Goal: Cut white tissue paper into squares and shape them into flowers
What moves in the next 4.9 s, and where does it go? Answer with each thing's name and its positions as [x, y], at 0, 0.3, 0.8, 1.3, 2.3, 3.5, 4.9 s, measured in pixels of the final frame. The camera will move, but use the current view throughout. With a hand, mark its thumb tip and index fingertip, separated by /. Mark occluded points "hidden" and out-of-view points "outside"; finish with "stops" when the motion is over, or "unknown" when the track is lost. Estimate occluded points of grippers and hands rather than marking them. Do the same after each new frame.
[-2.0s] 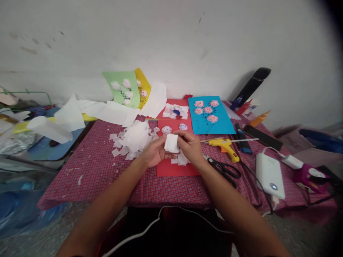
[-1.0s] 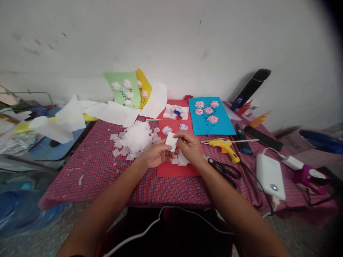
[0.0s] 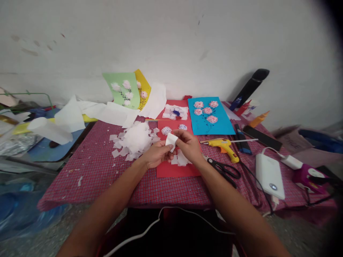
black-handled scissors: [220, 168] [220, 168] [220, 168] [220, 168] [220, 168] [216, 166] [187, 170]
folded white tissue paper: [171, 141] [171, 141] [171, 141] [170, 141] [170, 141] [169, 140] [161, 139]
left hand: [176, 145]/[174, 147] [176, 145]/[174, 147] [175, 145]/[173, 146] [173, 145]/[173, 146] [174, 146]/[174, 146] [172, 145]/[173, 145] [162, 144]/[164, 146]
right hand: [175, 139]/[173, 133] [176, 138]/[172, 136] [174, 139]/[172, 137] [176, 140]/[173, 137] [177, 137]/[175, 134] [225, 178]/[222, 165] [196, 185]/[184, 176]

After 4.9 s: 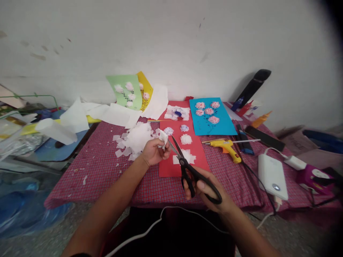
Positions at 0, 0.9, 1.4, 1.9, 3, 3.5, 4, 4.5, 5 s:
black-handled scissors: [189, 169] [189, 163] [189, 168] [188, 163] [196, 167] [191, 168] stops
folded white tissue paper: [163, 139] [171, 144] [171, 145] [173, 146] [169, 139] [173, 146] stops
left hand: [164, 144]/[166, 146] [172, 151]/[173, 152] [171, 151]/[173, 153] [171, 152]/[174, 155] [172, 144]/[172, 145] [174, 152]/[175, 154] stops
right hand: [198, 184]/[186, 175] [195, 171]/[185, 166] [193, 176]/[188, 175] [195, 172]/[186, 167] [194, 177]/[193, 160] [192, 178]/[189, 164] [191, 177]/[187, 164] [190, 176]/[187, 164] [189, 174]/[185, 165]

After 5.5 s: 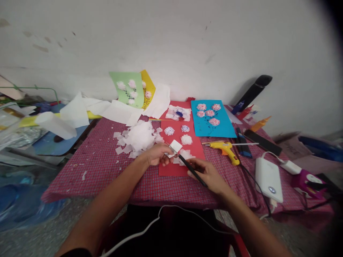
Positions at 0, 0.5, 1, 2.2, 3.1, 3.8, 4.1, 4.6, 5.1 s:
black-handled scissors: [188, 166] [187, 164] [187, 162] [187, 161] [208, 164] [215, 161] [217, 161] [219, 162] [219, 162]
folded white tissue paper: [175, 147] [174, 148] [173, 148] [173, 149] [173, 145] [174, 144] [175, 143] [175, 141] [175, 139]
small white tissue square stack: hidden hidden hidden hidden [168, 151] [169, 147] [170, 146] [166, 139] [165, 138]
left hand: [173, 155]/[175, 157] [173, 155]/[175, 157] [174, 154]/[175, 157] [173, 153]/[175, 156] [170, 151]/[172, 153] [173, 149]/[172, 149] [174, 151]/[173, 148] [167, 145]/[168, 140] [167, 140]/[166, 139]
right hand: [187, 173]/[184, 166] [187, 170]/[184, 165] [187, 168]/[185, 164] [185, 166]/[184, 164] [206, 169]/[207, 163] [221, 168]/[218, 163] [197, 151]/[195, 146] [175, 144]/[170, 141] [177, 145]/[174, 144]

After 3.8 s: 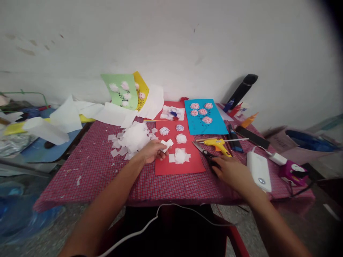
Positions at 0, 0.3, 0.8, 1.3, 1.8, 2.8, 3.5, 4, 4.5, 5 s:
folded white tissue paper: [169, 143] [170, 143] [170, 140] [170, 138] [170, 136] [166, 139] [164, 142] [168, 137] [168, 136] [165, 134]
small white tissue square stack: [164, 146] [165, 146] [161, 139] [160, 138] [162, 138] [160, 138] [160, 140] [160, 143] [163, 150] [162, 148]
left hand: [168, 148]/[167, 149] [169, 150]/[168, 148] [163, 145]/[163, 139] [162, 139]/[161, 139] [163, 140]/[163, 132] [165, 137]/[163, 137] [167, 139]/[165, 138] [163, 143]/[164, 145] [165, 145]/[166, 144] [167, 140]/[167, 138]
right hand: [215, 164]/[212, 160] [191, 149]/[189, 145] [170, 144]/[165, 141] [172, 144]/[170, 144] [170, 137]/[170, 137] [168, 139]/[169, 140] [168, 139]/[167, 141] [172, 136]/[171, 134] [172, 135]/[173, 134] [169, 136]/[168, 135]

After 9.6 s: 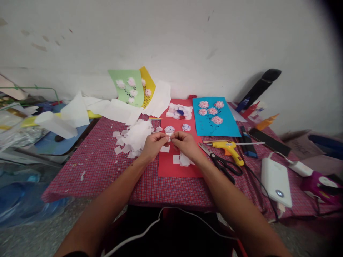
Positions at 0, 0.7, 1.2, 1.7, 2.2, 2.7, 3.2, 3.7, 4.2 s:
right hand: [172, 140]/[171, 140] [171, 139]/[172, 142] [172, 139]/[174, 143] [177, 136]/[179, 139] [175, 139]/[179, 140] [174, 138]/[175, 139] stops

